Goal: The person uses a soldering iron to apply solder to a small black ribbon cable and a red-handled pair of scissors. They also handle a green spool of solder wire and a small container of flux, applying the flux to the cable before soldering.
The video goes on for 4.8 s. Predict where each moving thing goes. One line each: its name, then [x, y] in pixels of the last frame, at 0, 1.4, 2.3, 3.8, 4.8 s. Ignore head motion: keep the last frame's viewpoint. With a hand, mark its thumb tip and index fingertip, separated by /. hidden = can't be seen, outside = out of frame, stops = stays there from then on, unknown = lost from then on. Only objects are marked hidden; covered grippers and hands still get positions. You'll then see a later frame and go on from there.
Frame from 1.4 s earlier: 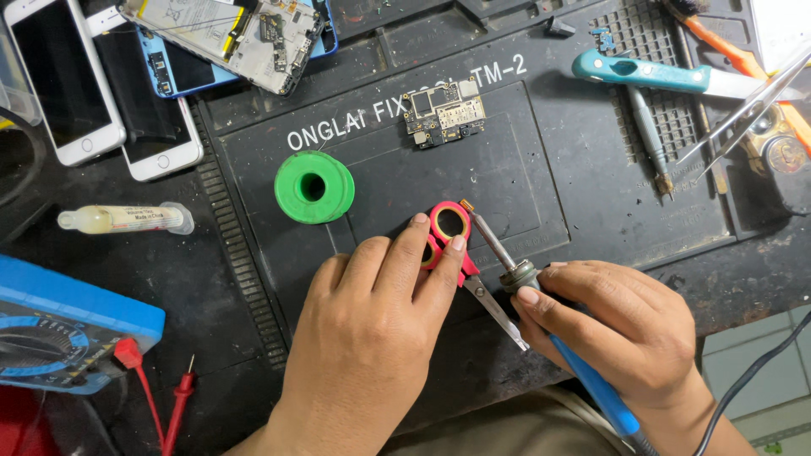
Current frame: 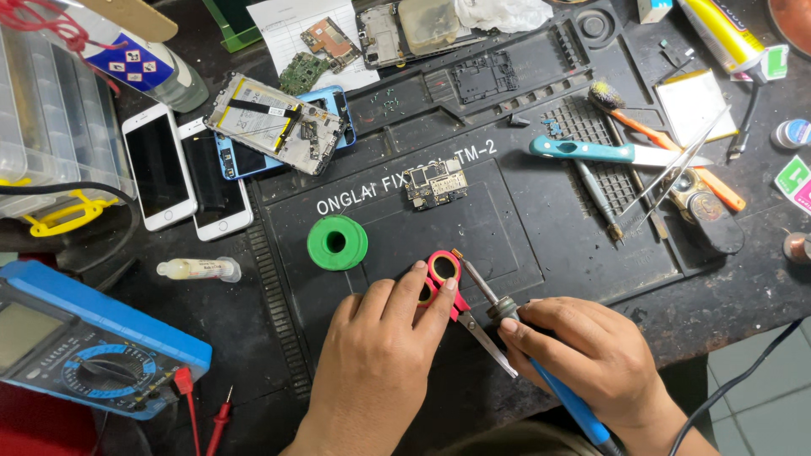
blue-handled soldering iron: [530, 348] [574, 377] [665, 451] [732, 393] [592, 249]
red-handled scissors: [460, 310] [462, 313] [461, 306] [453, 307] [443, 297]
left hand: [419, 313]/[448, 284] [424, 314]/[449, 284] [428, 307]/[438, 287] [400, 304]/[403, 306] [416, 316]/[442, 264]
right hand: [506, 336]/[513, 325] [540, 362]/[557, 350] [647, 446]/[668, 436] [676, 369]/[715, 354] [551, 249]/[567, 240]

